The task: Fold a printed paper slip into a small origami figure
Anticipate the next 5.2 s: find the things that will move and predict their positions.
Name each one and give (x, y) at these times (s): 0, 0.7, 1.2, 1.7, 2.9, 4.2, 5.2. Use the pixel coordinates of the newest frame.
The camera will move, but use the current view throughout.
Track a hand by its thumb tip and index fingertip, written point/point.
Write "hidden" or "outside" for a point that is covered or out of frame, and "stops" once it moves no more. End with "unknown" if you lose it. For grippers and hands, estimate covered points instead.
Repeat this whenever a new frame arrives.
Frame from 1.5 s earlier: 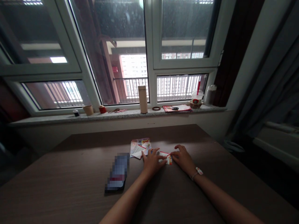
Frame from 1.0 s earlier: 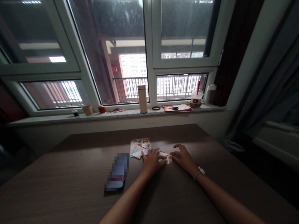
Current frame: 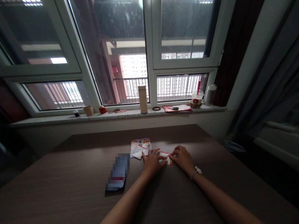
right hand: (170, 155)/(172, 156) (170, 156)/(172, 157) (168, 160)/(172, 156) (168, 159)/(172, 156) (171, 155)/(173, 154) (170, 156)/(171, 154) (169, 164)/(168, 159)

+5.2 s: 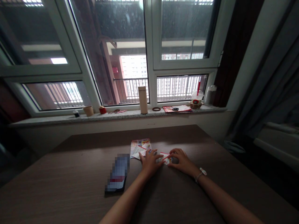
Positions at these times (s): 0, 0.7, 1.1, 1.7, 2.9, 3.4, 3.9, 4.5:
small folded printed paper slip: (165, 159) (166, 157) (166, 152) (166, 159) stops
left hand: (164, 162)/(163, 157) (164, 160)/(162, 158) (161, 155)/(161, 150) (162, 160)/(163, 156) (165, 162)/(164, 153) (165, 163)/(163, 155) (165, 166)/(162, 157) (166, 163)/(163, 157)
right hand: (169, 164)/(168, 159) (171, 163)/(168, 158) (171, 154)/(170, 155) (169, 160)/(166, 158) (171, 158)/(167, 157) (170, 156)/(169, 156) stops

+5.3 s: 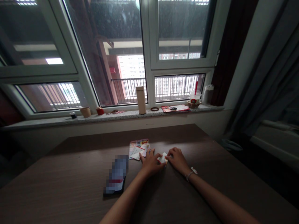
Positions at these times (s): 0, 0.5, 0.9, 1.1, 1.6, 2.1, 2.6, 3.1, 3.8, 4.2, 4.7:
right hand: (167, 157)/(168, 157) (167, 157)/(168, 156) (167, 156)/(168, 156) (167, 155)/(168, 155) (167, 155)/(168, 154) (167, 155)/(168, 154) (167, 155)/(168, 154) (167, 155)/(168, 154) (171, 153)/(170, 155) (171, 156)/(170, 156) (172, 154)/(171, 153)

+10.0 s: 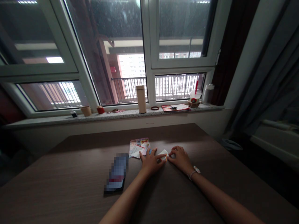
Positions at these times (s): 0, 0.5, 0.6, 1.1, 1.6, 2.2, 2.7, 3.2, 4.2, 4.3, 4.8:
right hand: (168, 157)/(170, 156) (167, 161)/(170, 156) (166, 162)/(170, 155) (168, 158)/(170, 156) (166, 163)/(170, 156) (168, 157)/(170, 154) (170, 153)/(169, 152) (170, 152)/(169, 152) (167, 159)/(169, 154) stops

